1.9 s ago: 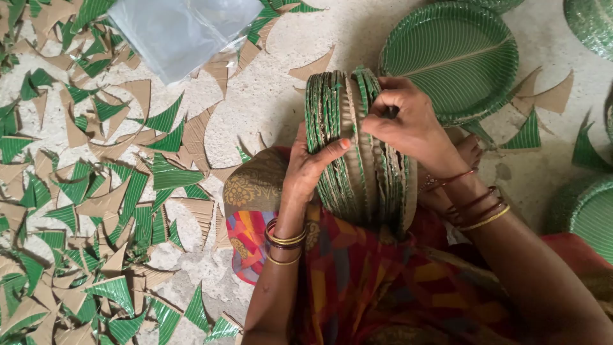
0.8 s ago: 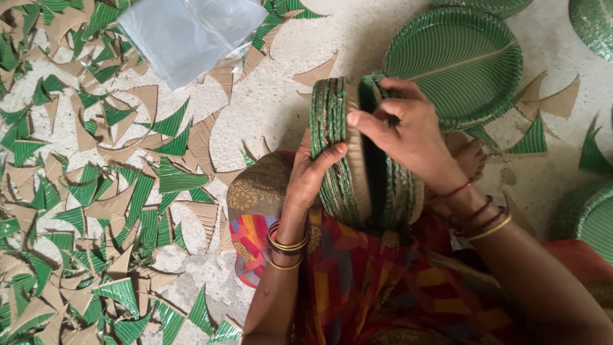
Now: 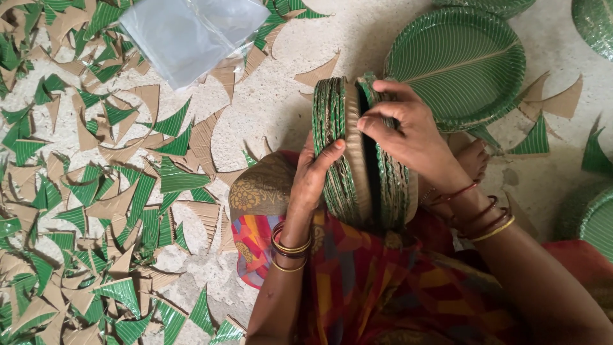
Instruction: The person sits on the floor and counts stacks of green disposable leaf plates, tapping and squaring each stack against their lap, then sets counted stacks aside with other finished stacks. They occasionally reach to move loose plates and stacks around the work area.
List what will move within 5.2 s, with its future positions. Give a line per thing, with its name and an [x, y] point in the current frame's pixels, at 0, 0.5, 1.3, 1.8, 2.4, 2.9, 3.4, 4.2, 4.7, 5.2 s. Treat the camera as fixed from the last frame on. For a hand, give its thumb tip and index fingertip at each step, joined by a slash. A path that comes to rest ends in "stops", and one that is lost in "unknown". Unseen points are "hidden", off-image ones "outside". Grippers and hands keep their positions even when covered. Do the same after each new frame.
stack of green leaf plates: [356, 151] [358, 152] [360, 152] [358, 152] [358, 152] [356, 151] [356, 151] [330, 159] [325, 160] [380, 153]
stack of green leaf plates: hidden hidden hidden hidden hidden hidden hidden outside [344, 12] [344, 12]
left hand: [341, 142]/[338, 123] [342, 141]/[341, 124] [349, 151]/[340, 128] [345, 148]/[340, 130] [342, 145]/[341, 130] [341, 146]/[338, 129] [347, 148]/[341, 130] [296, 162]/[269, 155] [307, 157]/[281, 149] [384, 179]/[378, 149]
right hand: [364, 125]/[367, 122] [359, 128]/[363, 121] [374, 139]/[346, 130] [359, 115]/[376, 122] [360, 122]/[373, 119] [354, 128]/[365, 116] [348, 115]/[361, 115] outside [400, 74]/[396, 66] [412, 119]/[413, 99]

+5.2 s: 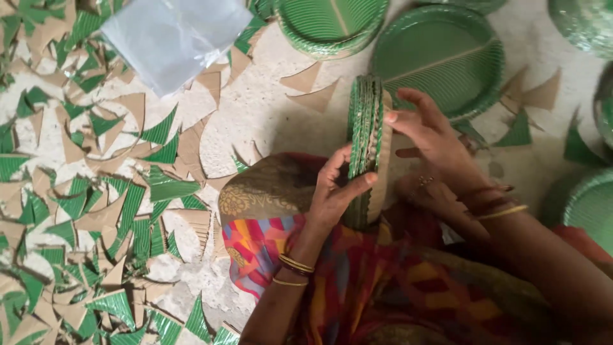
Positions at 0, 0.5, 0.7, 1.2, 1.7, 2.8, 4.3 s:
stack of green leaf plates: [369, 151] [365, 162] [366, 139] [367, 140] [368, 143] stops
left hand: [374, 178]/[367, 148] [367, 146]/[365, 144] [366, 161]/[363, 154] [364, 164]/[361, 155] [362, 165]/[358, 154] [362, 168]/[359, 155] [365, 177]/[360, 163]
right hand: [397, 117]/[398, 96] [384, 151]/[390, 108] [378, 159]/[394, 103] [374, 142]/[388, 118] [373, 133]/[378, 120] [375, 139]/[375, 122] [357, 143]/[365, 126]

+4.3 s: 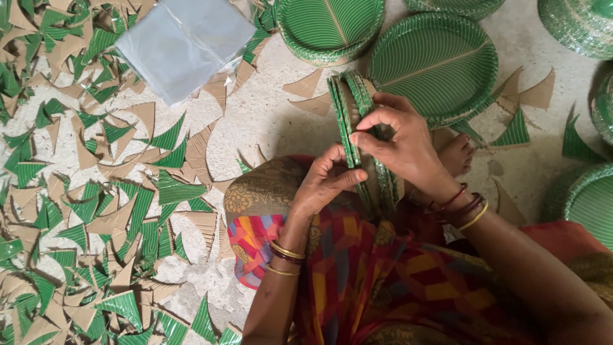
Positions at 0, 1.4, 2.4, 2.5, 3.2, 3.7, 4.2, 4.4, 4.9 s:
stack of green leaf plates: [366, 144] [367, 142] [351, 139] [383, 142] [340, 161] [315, 159] [298, 148] [302, 147] [307, 144]
stack of green leaf plates: [587, 203] [587, 203] [587, 203] [587, 203] [586, 219] [485, 181] [362, 135] [366, 134] [360, 137]
left hand: [363, 174]/[359, 160] [357, 171]/[352, 164] [325, 131]/[340, 133] [350, 130]/[349, 122] [310, 143]/[320, 130] [295, 144]/[311, 140] [327, 140]/[315, 136] [337, 140]/[324, 137] [344, 147]/[328, 134]
right hand: [355, 139]/[362, 124] [357, 130]/[358, 120] [336, 183]/[348, 151] [400, 191]/[418, 146] outside unknown

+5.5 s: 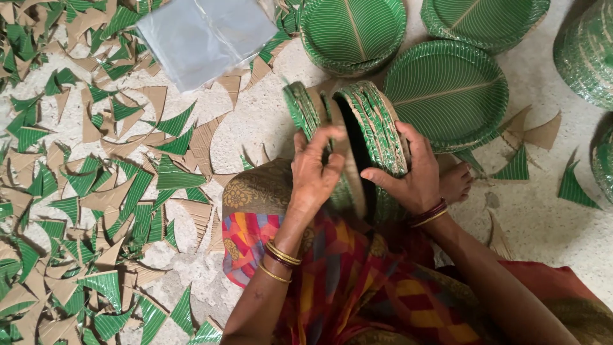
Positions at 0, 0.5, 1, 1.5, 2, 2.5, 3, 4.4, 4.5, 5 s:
stack of green leaf plates: [324, 146] [328, 142] [329, 139] [329, 140] [330, 139] [328, 143] [302, 128] outside stops
stack of green leaf plates: [375, 149] [378, 147] [380, 146] [382, 146] [384, 146] [393, 147] [485, 131] [517, 129] [463, 135] [352, 165]
left hand: [338, 155]/[339, 137] [363, 152]/[353, 142] [370, 152]/[360, 140] [361, 154]/[354, 139] [370, 149]/[361, 142] [337, 143]/[337, 126] [299, 127]/[271, 98] [442, 188]/[447, 117] [427, 195]/[425, 133] [341, 143]/[343, 130]
right hand: [365, 175]/[402, 123] [362, 177]/[403, 121] [361, 179]/[405, 120] [362, 180]/[404, 120] [361, 181]/[406, 120] [390, 157]/[420, 112] [539, 125]/[565, 87] [550, 142]/[602, 103] [463, 153]/[510, 108] [385, 160]/[385, 142]

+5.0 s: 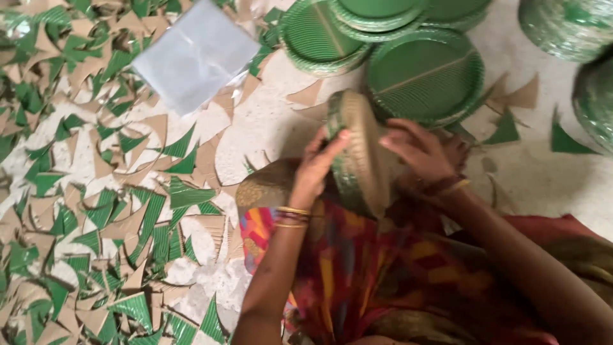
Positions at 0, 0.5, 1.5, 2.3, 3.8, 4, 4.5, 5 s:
stack of green leaf plates: [356, 153] [364, 155] [377, 159] [376, 161] [372, 161] stops
left hand: [343, 137]/[343, 127] [362, 141]/[362, 131] [365, 136]/[364, 126] [365, 138]/[355, 125] [351, 129]/[347, 124] [354, 129]/[356, 125] [349, 127]/[349, 122] [353, 127]/[356, 123]
right hand: [387, 146]/[384, 130] [375, 159]/[395, 112] [393, 148]/[391, 135] [379, 147]/[383, 137] [389, 147]/[390, 130] [368, 146]/[382, 134] [384, 143]/[384, 126] [368, 146]/[377, 135]

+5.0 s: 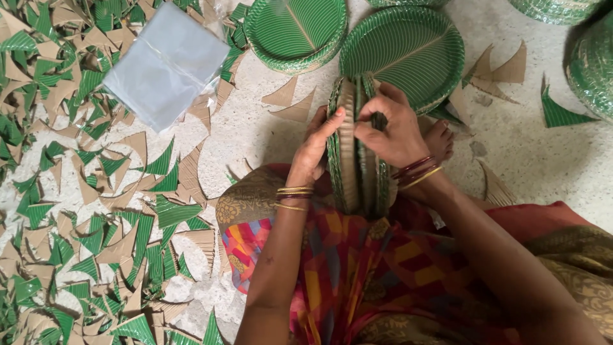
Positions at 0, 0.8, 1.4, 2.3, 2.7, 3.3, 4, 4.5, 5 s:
stack of green leaf plates: [361, 144] [363, 144] [363, 143] [363, 143] [367, 141] [369, 142] stops
left hand: [339, 110]/[344, 105] [336, 114]/[344, 107] [335, 114]/[340, 108] [336, 116]/[340, 108] [340, 145]/[342, 125] [343, 144]/[347, 126] stops
right hand: [358, 129]/[367, 116] [354, 133]/[364, 118] [344, 139]/[355, 126] [347, 139]/[359, 126] [352, 133]/[362, 119] [356, 126]/[363, 120] [370, 126]/[372, 112] [357, 130]/[361, 121] [356, 125]/[361, 106]

